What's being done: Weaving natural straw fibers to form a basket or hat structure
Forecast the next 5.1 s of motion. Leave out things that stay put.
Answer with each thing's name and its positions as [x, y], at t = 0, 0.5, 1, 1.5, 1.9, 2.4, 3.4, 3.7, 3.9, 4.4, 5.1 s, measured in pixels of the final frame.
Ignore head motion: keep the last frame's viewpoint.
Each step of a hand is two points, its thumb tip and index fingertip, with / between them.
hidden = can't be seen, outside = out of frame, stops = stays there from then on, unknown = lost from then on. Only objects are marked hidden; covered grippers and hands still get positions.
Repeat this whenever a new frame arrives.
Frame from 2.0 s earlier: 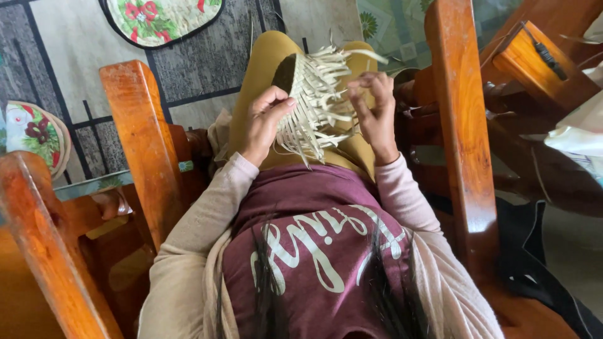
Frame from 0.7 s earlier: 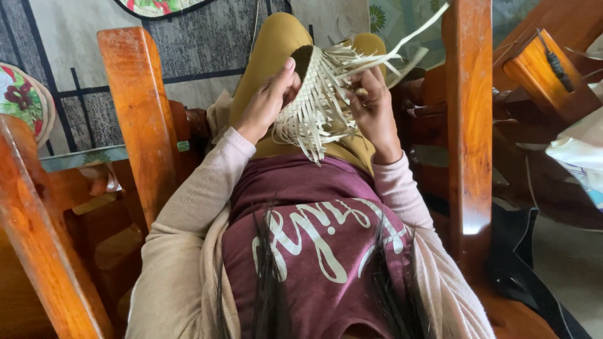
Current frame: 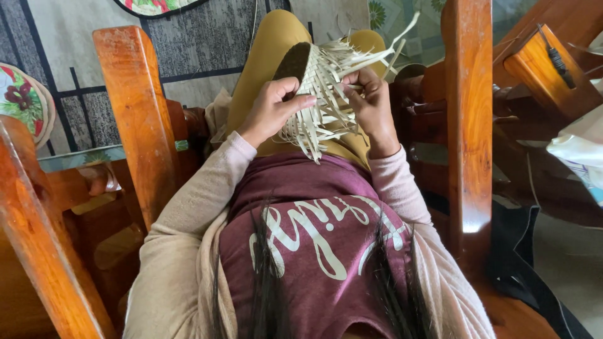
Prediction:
partly woven straw basket: [314, 89] [314, 87] [311, 83] [312, 80] [309, 83] [307, 83] [319, 75] [321, 75] [321, 75] [320, 73] [325, 76]
left hand: [315, 96]/[296, 107] [301, 91]/[299, 107] [301, 100]/[296, 103] [308, 86]/[303, 94] [283, 69]/[285, 83] [280, 62]/[276, 92] [317, 81]/[316, 76] [317, 81]/[316, 72] [319, 88]/[317, 78] [313, 82]/[308, 74] [313, 74]/[308, 77]
right hand: [334, 87]/[335, 89] [395, 68]/[404, 52] [313, 111]/[310, 99] [303, 113]/[306, 113] [295, 126]/[296, 122] [302, 113]/[299, 110] [322, 108]/[322, 107] [320, 106]/[324, 98] [323, 106]/[321, 101] [304, 117]/[310, 117] [302, 121]/[302, 121]

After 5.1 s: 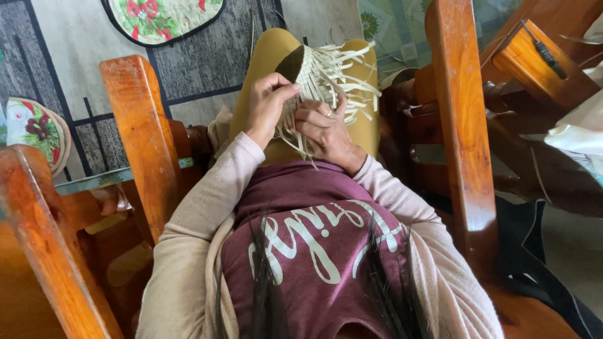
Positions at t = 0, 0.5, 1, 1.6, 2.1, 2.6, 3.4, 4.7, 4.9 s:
left hand: [302, 85]/[298, 88] [301, 94]/[299, 92] [304, 94]/[302, 96] [300, 88]/[297, 95] [297, 97]/[297, 92] [303, 95]/[301, 94] [304, 93]/[297, 94] [301, 98]/[302, 89] [309, 95]/[313, 88]
right hand: [293, 131]/[295, 131] [305, 117]/[307, 112] [295, 120]/[297, 120] [290, 133]/[291, 132] [308, 116]/[306, 110] [300, 118]/[297, 116] [287, 137]/[292, 129] [312, 126]/[305, 121] [324, 122]/[318, 117]

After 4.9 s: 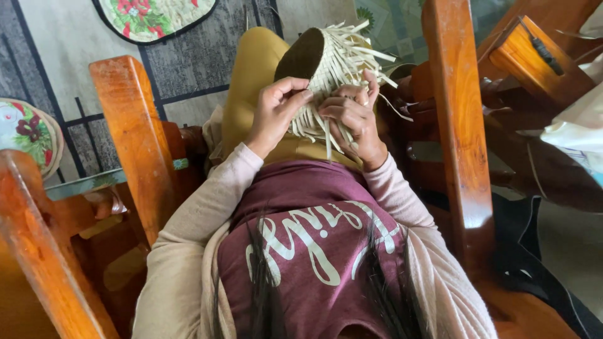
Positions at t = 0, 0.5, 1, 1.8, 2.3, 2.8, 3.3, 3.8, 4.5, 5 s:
partly woven straw basket: [322, 75] [313, 82] [312, 83] [313, 86] [311, 85] [311, 86] [308, 89] [305, 88] [303, 84] [301, 85]
left hand: [308, 90]/[312, 83] [305, 95]/[309, 88] [310, 95]/[308, 94] [308, 96]/[305, 100] [316, 98]/[308, 104] [300, 83]/[295, 101] [293, 110]/[297, 99] [300, 102]/[300, 101] [300, 99]/[302, 102] [304, 97]/[303, 100]
right hand: [324, 118]/[318, 113] [314, 117]/[312, 108] [311, 118]/[307, 117] [312, 131]/[306, 125] [310, 133]/[306, 127] [305, 134]/[301, 123] [308, 129]/[305, 122] [300, 130]/[299, 125] [306, 115]/[301, 113] [299, 124]/[297, 122]

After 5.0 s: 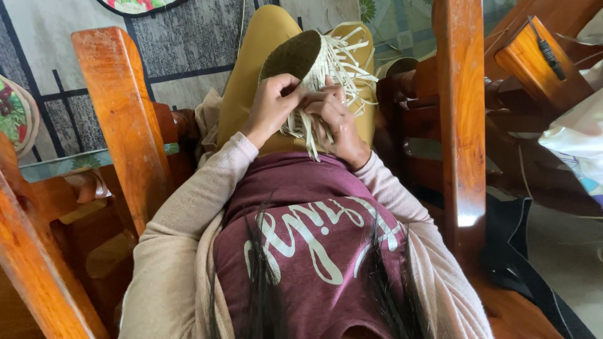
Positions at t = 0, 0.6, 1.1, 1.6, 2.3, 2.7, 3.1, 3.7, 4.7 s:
partly woven straw basket: [308, 73] [310, 75] [314, 71] [326, 72] [325, 70] [322, 73] [324, 72] [326, 70] [326, 65]
left hand: [310, 86]/[308, 90] [303, 78]/[299, 89] [308, 85]/[307, 87] [322, 84]/[325, 84] [320, 82]/[319, 83] [316, 75]/[312, 81] [316, 62]/[288, 83] [324, 80]/[308, 89] [312, 82]/[315, 81]
right hand: [306, 115]/[304, 113] [302, 123]/[300, 117] [314, 110]/[316, 95] [326, 99]/[330, 91] [319, 109]/[317, 106] [311, 112]/[310, 109] [318, 113]/[313, 107] [331, 108]/[329, 109] [325, 97]/[319, 92]

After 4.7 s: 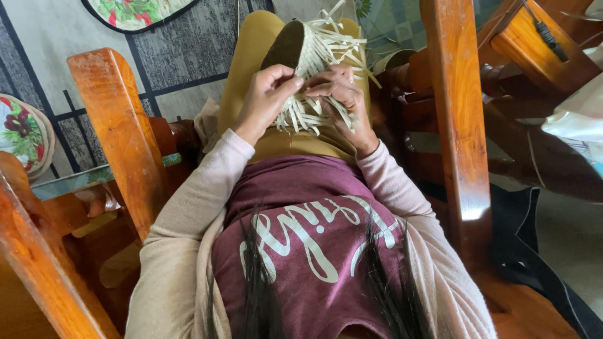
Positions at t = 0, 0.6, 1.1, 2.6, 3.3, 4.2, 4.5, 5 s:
left hand: [300, 83]/[304, 82] [307, 84]/[302, 81] [298, 73]/[294, 80] [302, 75]/[300, 76] [308, 84]/[306, 83] [304, 80]/[297, 84] [303, 74]/[293, 80] [291, 91]/[292, 75]
right hand: [311, 97]/[305, 93] [309, 117]/[302, 114] [299, 123]/[293, 116] [300, 108]/[303, 101] [313, 108]/[302, 97] [291, 124]/[289, 123] [300, 112]/[295, 111] [300, 103]/[297, 101]

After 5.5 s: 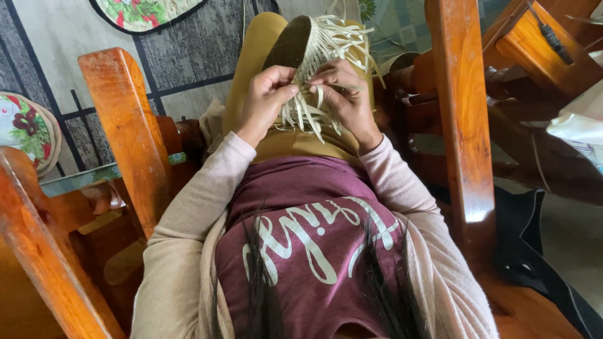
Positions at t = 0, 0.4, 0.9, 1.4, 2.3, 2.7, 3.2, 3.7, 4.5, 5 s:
partly woven straw basket: [313, 63] [312, 64] [315, 68] [323, 62] [330, 56] stops
left hand: [298, 90]/[302, 78] [303, 81]/[301, 80] [302, 78]/[296, 75] [306, 70]/[306, 71] [318, 76]/[313, 69] [309, 70]/[304, 64] [314, 70]/[307, 60] [315, 66]/[310, 62] [313, 71]/[308, 67] [316, 75]/[308, 68]
right hand: [315, 87]/[312, 85] [297, 106]/[295, 108] [298, 118]/[294, 118] [306, 122]/[300, 117] [317, 95]/[316, 88] [310, 98]/[307, 94] [304, 102]/[305, 104] [307, 107]/[305, 108] [308, 98]/[307, 96] [303, 111]/[305, 111]

